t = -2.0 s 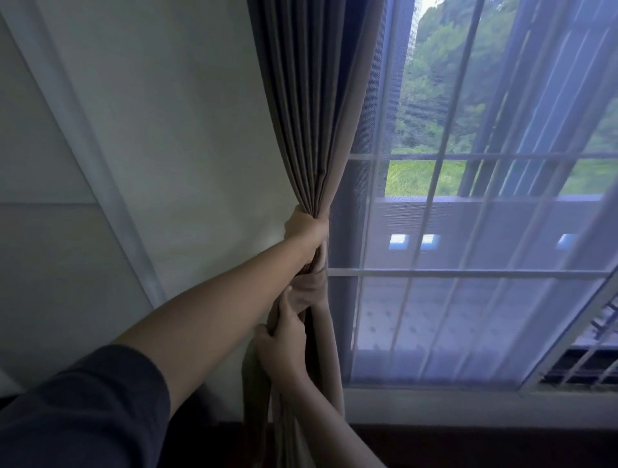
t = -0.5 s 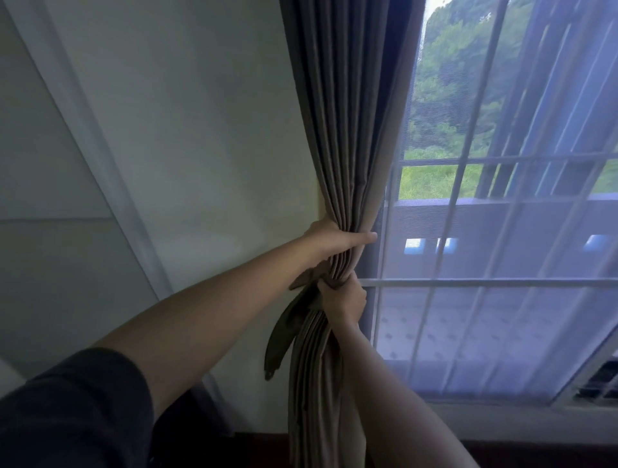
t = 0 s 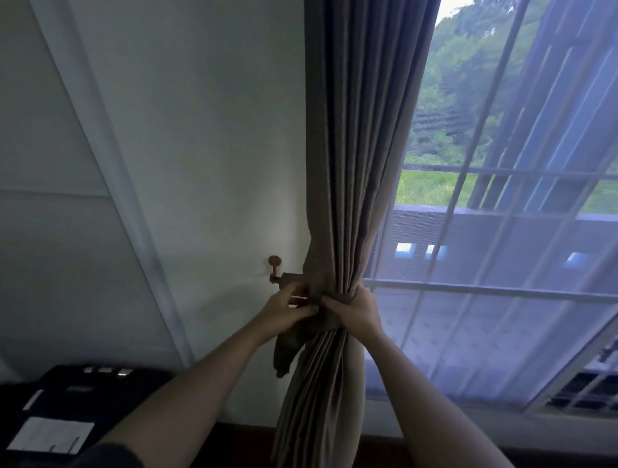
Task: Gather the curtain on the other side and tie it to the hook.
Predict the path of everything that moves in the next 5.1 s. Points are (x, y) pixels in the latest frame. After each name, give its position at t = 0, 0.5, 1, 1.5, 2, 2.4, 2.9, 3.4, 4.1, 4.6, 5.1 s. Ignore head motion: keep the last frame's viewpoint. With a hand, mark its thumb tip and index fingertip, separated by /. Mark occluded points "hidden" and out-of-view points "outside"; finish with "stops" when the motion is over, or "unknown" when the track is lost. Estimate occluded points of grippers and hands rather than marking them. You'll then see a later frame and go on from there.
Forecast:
brown fabric curtain tieback: (311, 318) (323, 309) (321, 309) (329, 311) (340, 311) (343, 311) (348, 309) (359, 304) (346, 294) (329, 308) (306, 298)
left hand: (316, 308)/(314, 292) (320, 302)/(321, 290) (303, 294)/(307, 294) (312, 297)/(308, 306) (340, 309)/(348, 296) (343, 303)/(352, 299) (340, 304)/(352, 304) (343, 301)/(332, 297) (365, 327)/(343, 307) (314, 304)/(311, 313) (276, 292)/(282, 289)
right hand: (324, 299)/(332, 291) (324, 286)/(335, 287) (334, 289)/(338, 287) (331, 291)/(335, 284) (335, 297)/(331, 283) (337, 304)/(338, 289) (368, 320)/(362, 321) (366, 293)/(368, 300) (345, 291)/(353, 293) (334, 286)/(349, 275) (327, 285)/(337, 273)

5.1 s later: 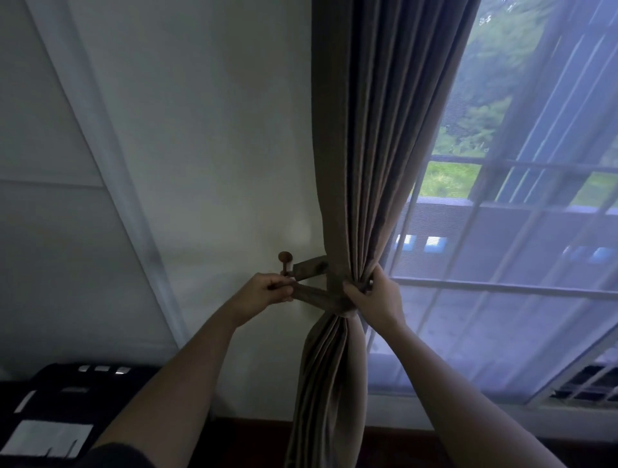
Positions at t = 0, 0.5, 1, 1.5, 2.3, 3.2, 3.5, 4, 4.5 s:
brown pleated curtain: (359, 232) (348, 230) (348, 230) (342, 231) (341, 242) (336, 246) (299, 244) (326, 244) (323, 247)
brown fabric curtain tieback: (326, 300) (311, 288) (315, 293) (313, 294) (325, 292) stops
left hand: (289, 292)/(296, 289) (282, 267)/(281, 268) (286, 269)/(284, 278) (286, 278)/(285, 297) (344, 366)/(337, 339) (325, 352)/(314, 337) (274, 343)/(266, 342) (330, 368)/(318, 343) (317, 337)/(311, 308)
right hand: (347, 285)/(356, 273) (325, 277)/(343, 263) (326, 278)/(343, 264) (321, 276)/(342, 259) (359, 330)/(360, 312) (333, 373)/(344, 359) (307, 365)/(306, 364) (364, 357)/(359, 355) (334, 325)/(342, 302)

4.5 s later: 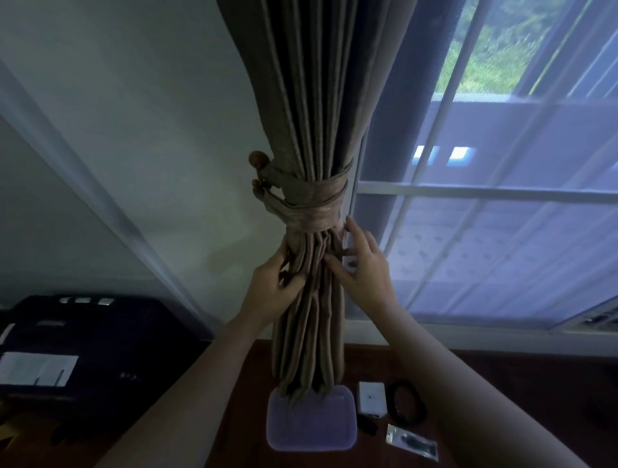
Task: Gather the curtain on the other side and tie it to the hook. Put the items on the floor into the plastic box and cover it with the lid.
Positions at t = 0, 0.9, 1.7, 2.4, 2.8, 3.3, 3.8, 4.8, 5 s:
brown pleated curtain: (313, 145) (313, 147) (315, 145) (317, 144) (316, 147) (320, 150) (277, 251) stops
left hand: (305, 270)/(298, 233) (298, 257)/(298, 251) (301, 257)/(296, 257) (304, 263)/(292, 260) (310, 278)/(297, 278) (307, 287)/(301, 284) (295, 288)/(282, 269) (304, 460)/(291, 446) (290, 450)/(279, 440)
right hand: (329, 254)/(341, 224) (344, 237)/(340, 225) (339, 251)/(342, 244) (341, 262)/(346, 250) (326, 281)/(328, 278) (329, 292)/(338, 289) (349, 297)/(349, 289) (369, 460)/(377, 443) (357, 446)/(365, 431)

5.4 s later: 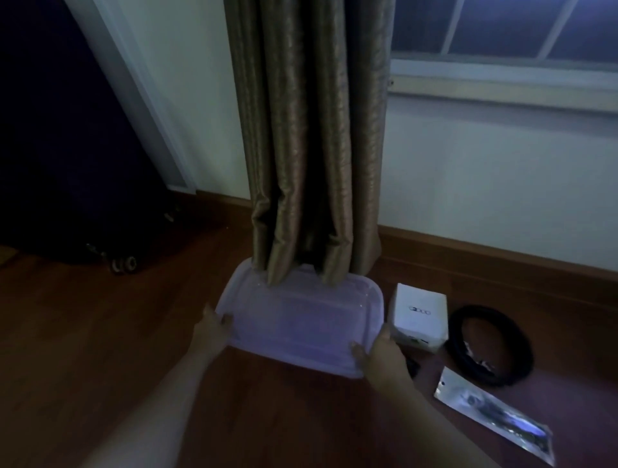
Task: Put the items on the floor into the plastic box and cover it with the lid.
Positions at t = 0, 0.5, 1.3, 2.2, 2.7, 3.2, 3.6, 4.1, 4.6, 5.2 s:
translucent purple plastic box: (301, 321) (319, 422) outside outside outside stops
translucent purple plastic lid: (301, 317) (319, 416) outside outside (473, 453) (279, 392) (278, 415) (284, 418) (286, 408) (286, 408)
left hand: (229, 314)/(207, 306) (233, 414)/(213, 407) outside (388, 439)/(366, 437) (376, 400)/(353, 408) (220, 452)/(218, 462) outside (228, 463)/outside (392, 349)/(367, 324) (419, 335)/(412, 306)
right hand: (352, 343)/(381, 327) outside/(432, 414) outside outside outside (295, 414)/(344, 374) (289, 452)/(319, 406) (283, 453)/(311, 401) (479, 428)/(497, 384) outside

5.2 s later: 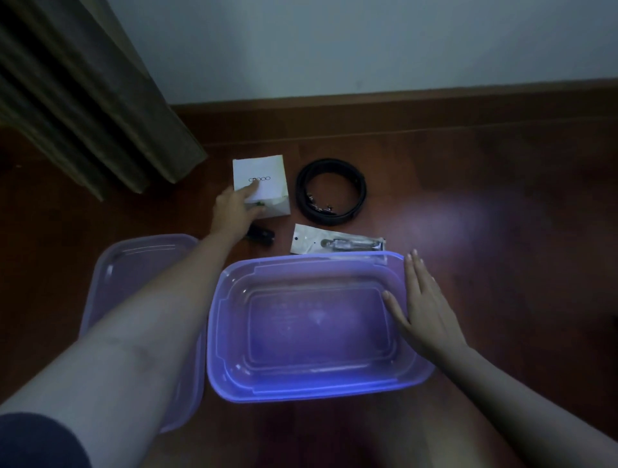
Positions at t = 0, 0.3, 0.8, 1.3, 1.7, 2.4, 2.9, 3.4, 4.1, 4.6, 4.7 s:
small white cardboard box: (262, 185) (258, 174) (280, 323) (272, 310) stops
coiled black cable: (331, 191) (331, 191) (331, 191) (331, 191) (331, 191) (356, 208) (366, 322) (360, 320) stops
watch strap in plastic packet: (338, 243) (338, 243) (338, 243) (338, 243) (338, 243) (338, 243) (338, 243) (338, 243) (350, 218) (299, 304) (287, 327)
left hand: (263, 205)/(252, 180) (260, 188)/(247, 170) (267, 351)/(267, 326) (280, 355)/(265, 293) (310, 184)/(287, 193) (326, 212)/(325, 201) (339, 296)/(344, 280) (339, 247)/(334, 240) (325, 217)/(324, 216) (258, 310)/(277, 292) (250, 332)/(266, 312)
right hand: (387, 295)/(407, 255) (388, 290)/(410, 256) (389, 293)/(407, 256) (387, 292)/(407, 258) (390, 293)/(412, 258) (416, 281)/(413, 255) (417, 280)/(409, 257) (414, 282)/(413, 256) (399, 289)/(411, 257) (362, 335)/(328, 320) (359, 338)/(324, 329)

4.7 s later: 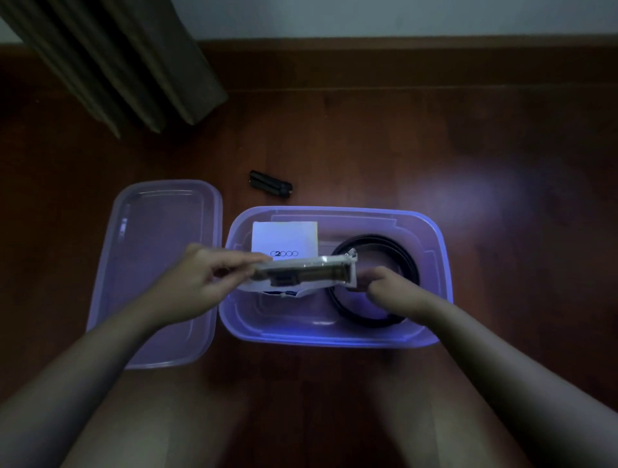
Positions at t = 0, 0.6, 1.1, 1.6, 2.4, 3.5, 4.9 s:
translucent purple plastic lid: (156, 268) (156, 268) (156, 268) (156, 268) (156, 268) (161, 274) (114, 262)
watch strap in plastic packet: (299, 271) (316, 317) (302, 311) (287, 307) stops
small black folded tripod: (270, 183) (270, 183) (270, 183) (270, 183) (381, 236) (365, 282) (365, 282)
left hand: (262, 270)/(279, 254) (270, 317)/(285, 304) (257, 317)/(277, 272) (275, 204)/(275, 180) (384, 244)/(377, 231) (125, 271)/(104, 271) (45, 293)/(27, 283)
right hand: (370, 294)/(335, 284) (339, 333)/(327, 313) (340, 330)/(330, 312) (368, 278)/(378, 249) (421, 273)/(436, 237) (139, 317)/(154, 265) (132, 278)/(178, 234)

